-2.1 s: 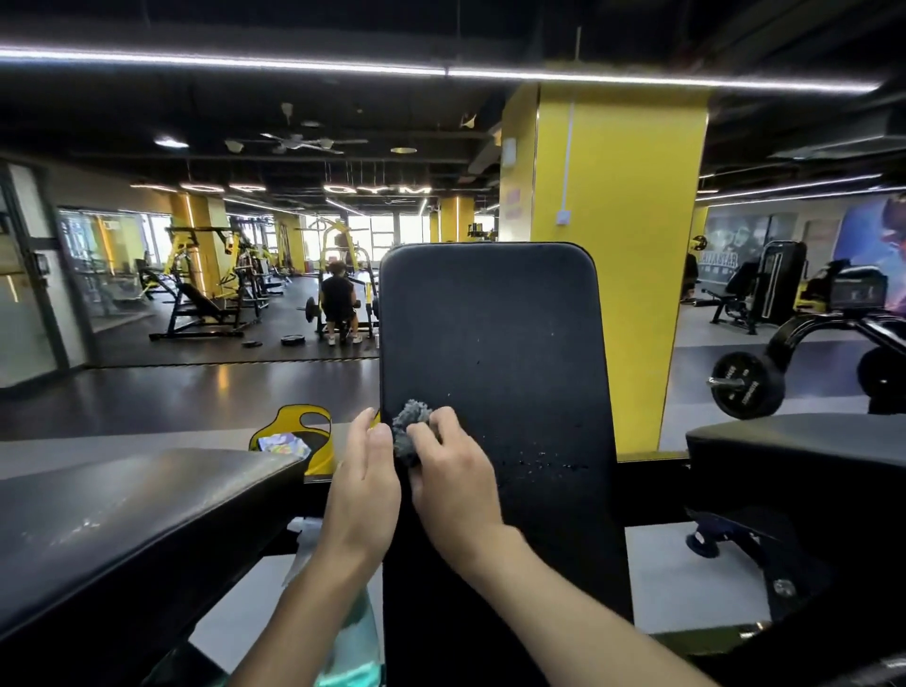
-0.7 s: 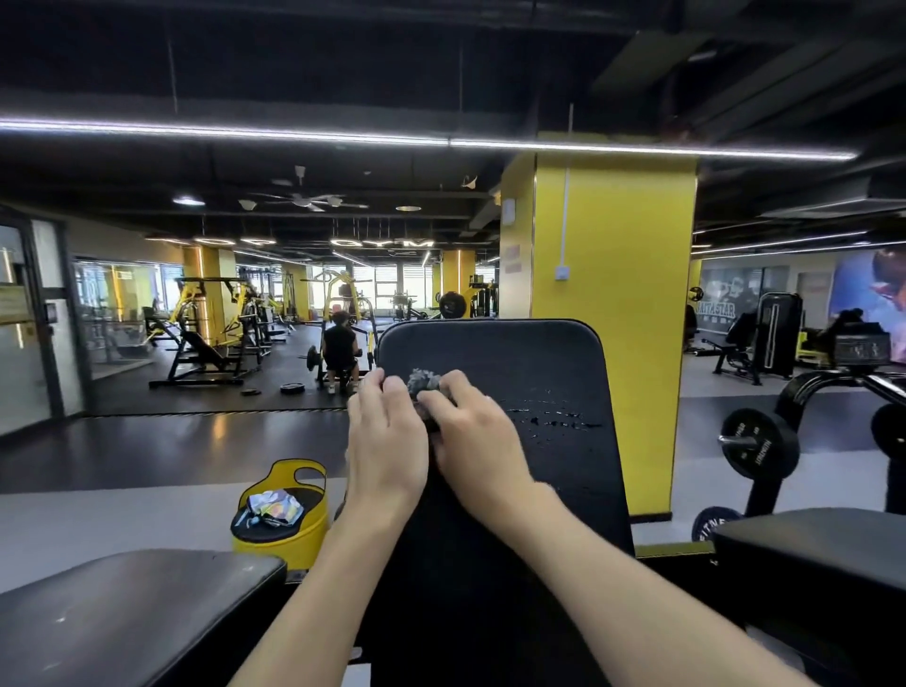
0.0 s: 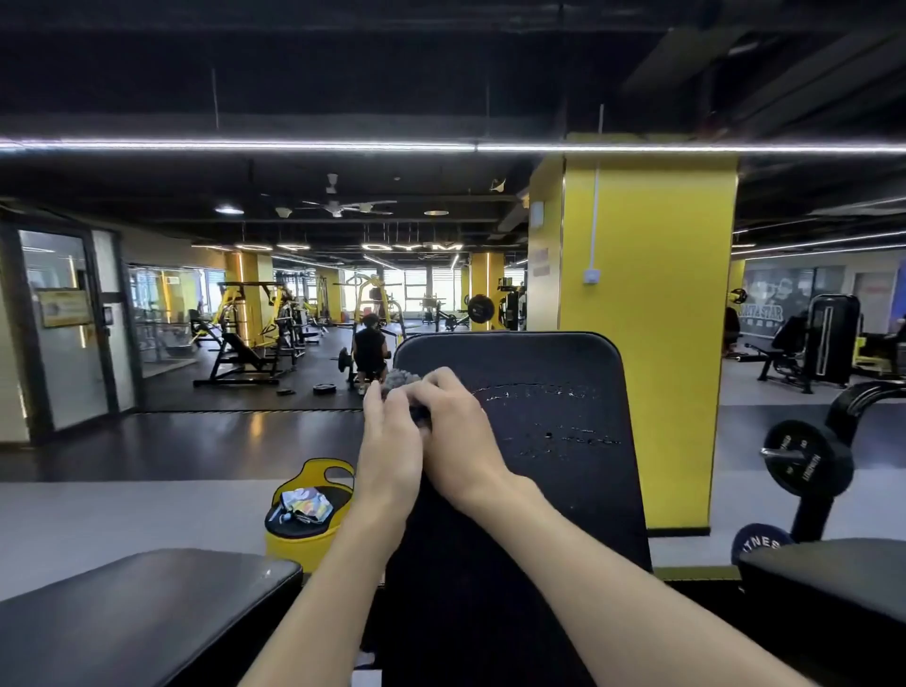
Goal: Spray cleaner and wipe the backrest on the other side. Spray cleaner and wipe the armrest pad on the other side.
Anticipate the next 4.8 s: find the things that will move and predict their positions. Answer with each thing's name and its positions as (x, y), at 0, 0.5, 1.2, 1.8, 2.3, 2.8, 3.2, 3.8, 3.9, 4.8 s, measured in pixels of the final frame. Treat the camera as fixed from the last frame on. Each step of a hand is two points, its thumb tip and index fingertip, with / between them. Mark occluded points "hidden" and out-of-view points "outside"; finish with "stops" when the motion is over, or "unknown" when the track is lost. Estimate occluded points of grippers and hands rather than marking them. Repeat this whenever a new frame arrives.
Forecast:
grey cleaning cloth: (403, 390) (328, 645) outside (337, 652) (355, 680) (320, 617) (255, 597) outside outside (341, 670)
green spray bottle: outside outside outside outside (457, 653) (397, 624) (400, 616) (476, 663) (480, 667) outside
left hand: (395, 387)/(377, 368) (351, 647)/(358, 616) outside (385, 681)/(360, 630) (455, 661)/(418, 589) (440, 633)/(357, 543) (329, 591)/(294, 542) outside outside outside/(363, 677)
right hand: (411, 414)/(393, 397) (384, 639)/(333, 620) outside/(309, 649) (369, 525)/(402, 569) (387, 400)/(420, 445) (284, 415)/(277, 416) (301, 498)/(275, 483) (348, 571)/(329, 610) (330, 569)/(296, 625) (329, 568)/(322, 580)

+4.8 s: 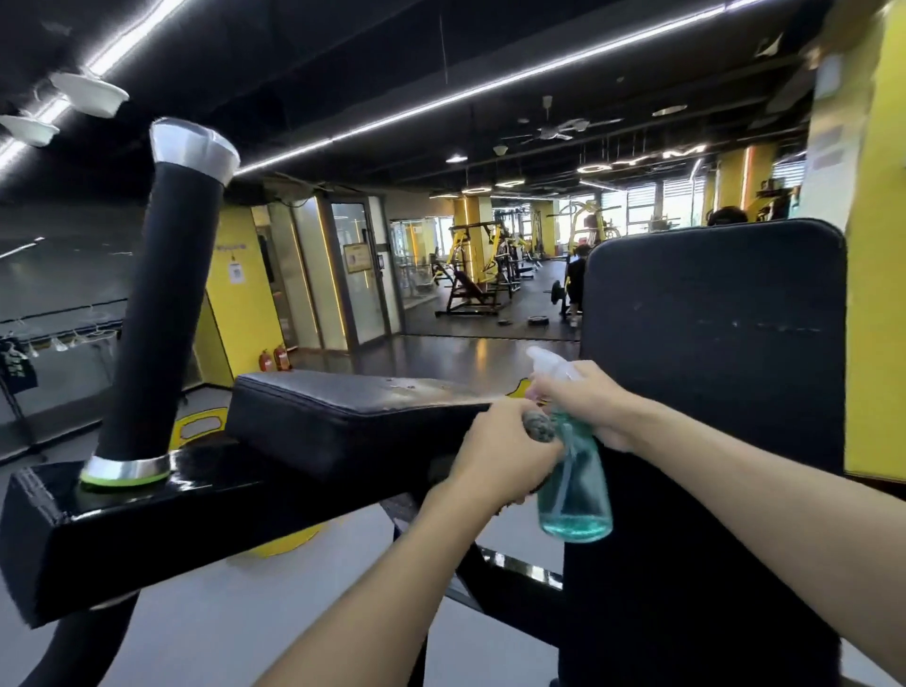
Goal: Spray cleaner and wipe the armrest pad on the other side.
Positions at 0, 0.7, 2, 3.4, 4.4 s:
grey cleaning cloth: (538, 426) (529, 500) (543, 488) (433, 372) (448, 381)
green spray bottle: (571, 467) (533, 520) stops
left hand: (552, 438)/(551, 435) (557, 520)/(532, 507) (541, 410)/(569, 436) (330, 328)/(346, 361) (326, 333)/(348, 360)
right hand: (533, 389)/(529, 399) (565, 499)/(554, 440) (522, 436)/(520, 388) (443, 372)/(433, 380) (461, 375)/(445, 384)

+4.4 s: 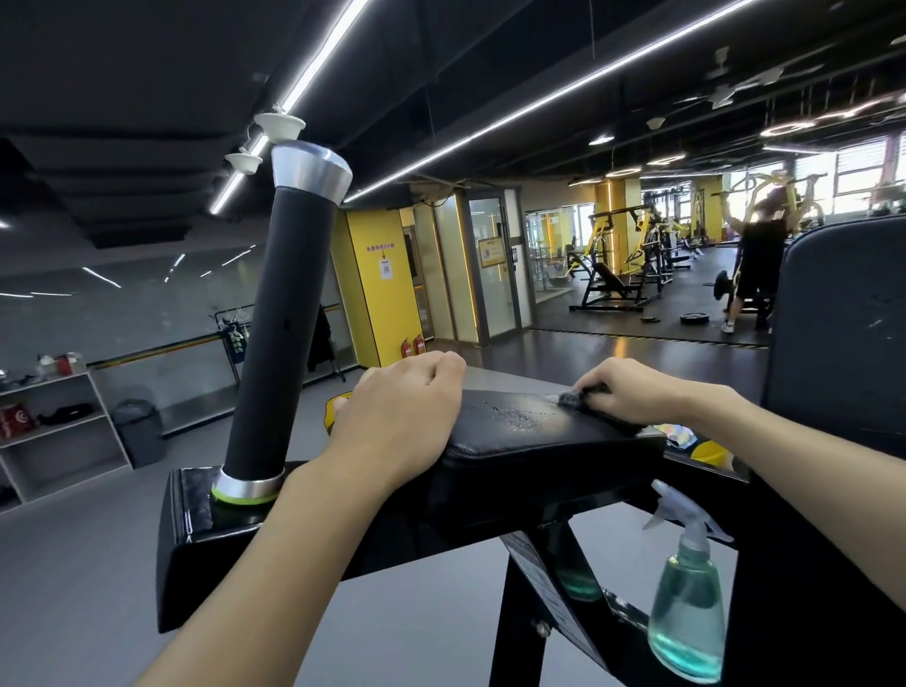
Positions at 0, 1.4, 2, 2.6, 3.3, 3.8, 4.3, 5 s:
grey cleaning cloth: (578, 401) (614, 415) (593, 418) (573, 409) (553, 400) (562, 393) (523, 390) (528, 399)
right hand: (594, 395)/(574, 403) (632, 414)/(608, 424) (607, 417)/(592, 432) (587, 405)/(567, 416) (567, 396)/(552, 411) (575, 393)/(562, 405) (540, 386)/(530, 403) (542, 393)/(523, 407)

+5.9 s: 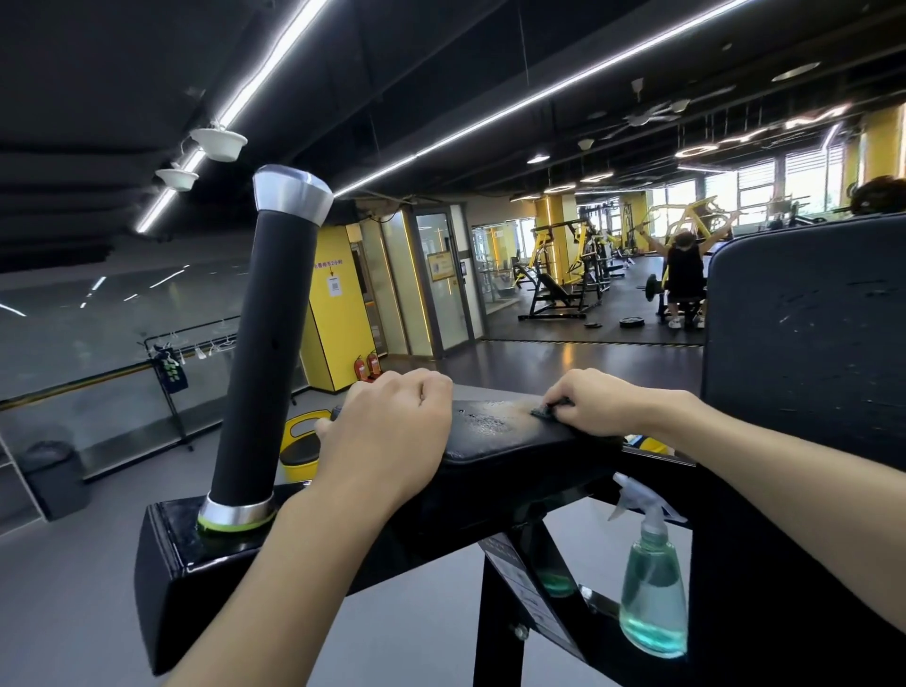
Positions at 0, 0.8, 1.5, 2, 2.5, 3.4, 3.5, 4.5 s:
grey cleaning cloth: (546, 412) (554, 428) (541, 417) (530, 412) (519, 406) (477, 405) (475, 399) (481, 403)
left hand: (420, 375)/(449, 391) (420, 374)/(447, 392) (419, 374)/(447, 391) (411, 378)/(439, 385) (421, 373)/(444, 397) (410, 365)/(413, 391) (380, 386)/(369, 373) (415, 400)/(389, 383)
right hand: (561, 409)/(539, 419) (570, 427)/(540, 431) (554, 415)/(530, 428) (544, 408)/(527, 424) (534, 404)/(514, 417) (471, 393)/(475, 413) (473, 395)/(476, 417) (485, 396)/(480, 412)

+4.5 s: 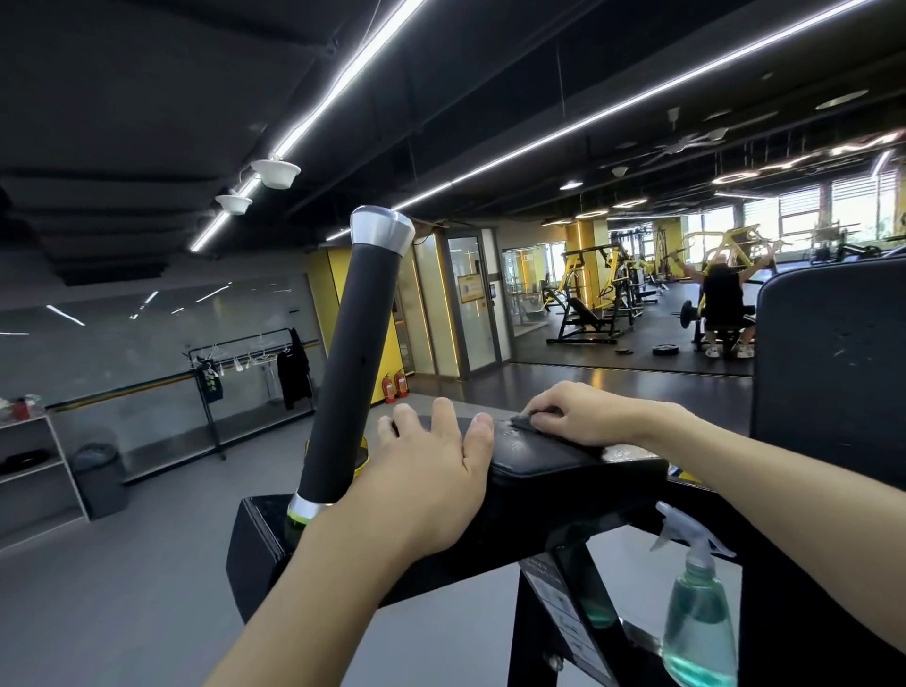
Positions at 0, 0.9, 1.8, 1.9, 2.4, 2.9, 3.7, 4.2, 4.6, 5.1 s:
grey cleaning cloth: (527, 424) (538, 431) (569, 445) (550, 447) (548, 439) (517, 430) (474, 415) (480, 413) (507, 430) (512, 436)
left hand: (472, 416)/(443, 399) (469, 417)/(448, 407) (469, 416)/(452, 405) (470, 419)/(452, 403) (448, 410)/(443, 397) (467, 412)/(446, 410) (478, 424)/(446, 396) (476, 424)/(432, 397) (477, 424)/(434, 397) (456, 413)/(432, 415)
right hand: (531, 416)/(525, 432) (547, 424)/(540, 439) (576, 440)/(554, 446) (561, 441)/(538, 445) (548, 432)/(529, 440) (524, 424)/(506, 432) (478, 409)/(465, 420) (482, 412)/(462, 416) (490, 417)/(469, 425) (514, 429)/(486, 433)

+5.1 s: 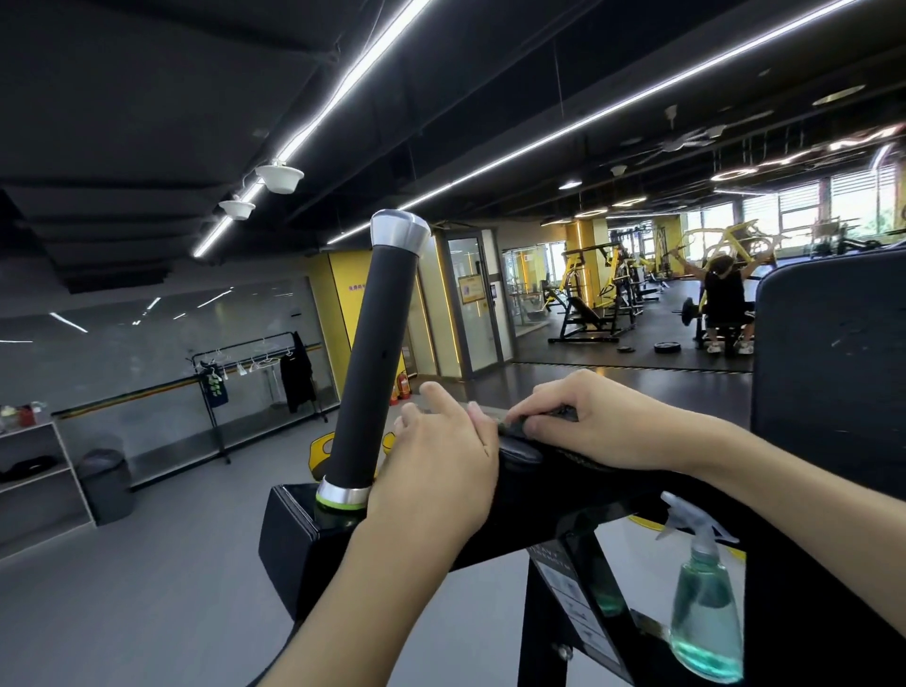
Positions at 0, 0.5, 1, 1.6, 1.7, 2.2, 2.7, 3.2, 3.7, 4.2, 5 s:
grey cleaning cloth: (524, 426) (496, 429) (468, 409) (592, 419) (607, 422) (506, 422) (499, 400) (461, 430) (416, 463) (587, 465) (652, 460)
left hand: (469, 405)/(446, 408) (437, 454)/(416, 387) (437, 447)/(429, 400) (432, 424)/(438, 407) (435, 427)/(440, 409) (435, 424)/(439, 414) (452, 422)/(468, 388) (377, 382)/(371, 398) (373, 381)/(370, 377) (528, 432)/(530, 435) (534, 427)/(529, 451)
right hand: (525, 420)/(498, 424) (503, 419)/(475, 424) (469, 404)/(447, 411) (607, 419)/(587, 424) (616, 420)/(602, 426) (516, 412)/(487, 415) (508, 395)/(483, 401) (409, 471)/(390, 463) (446, 488)/(423, 480) (579, 499)/(575, 454) (647, 477)/(641, 469)

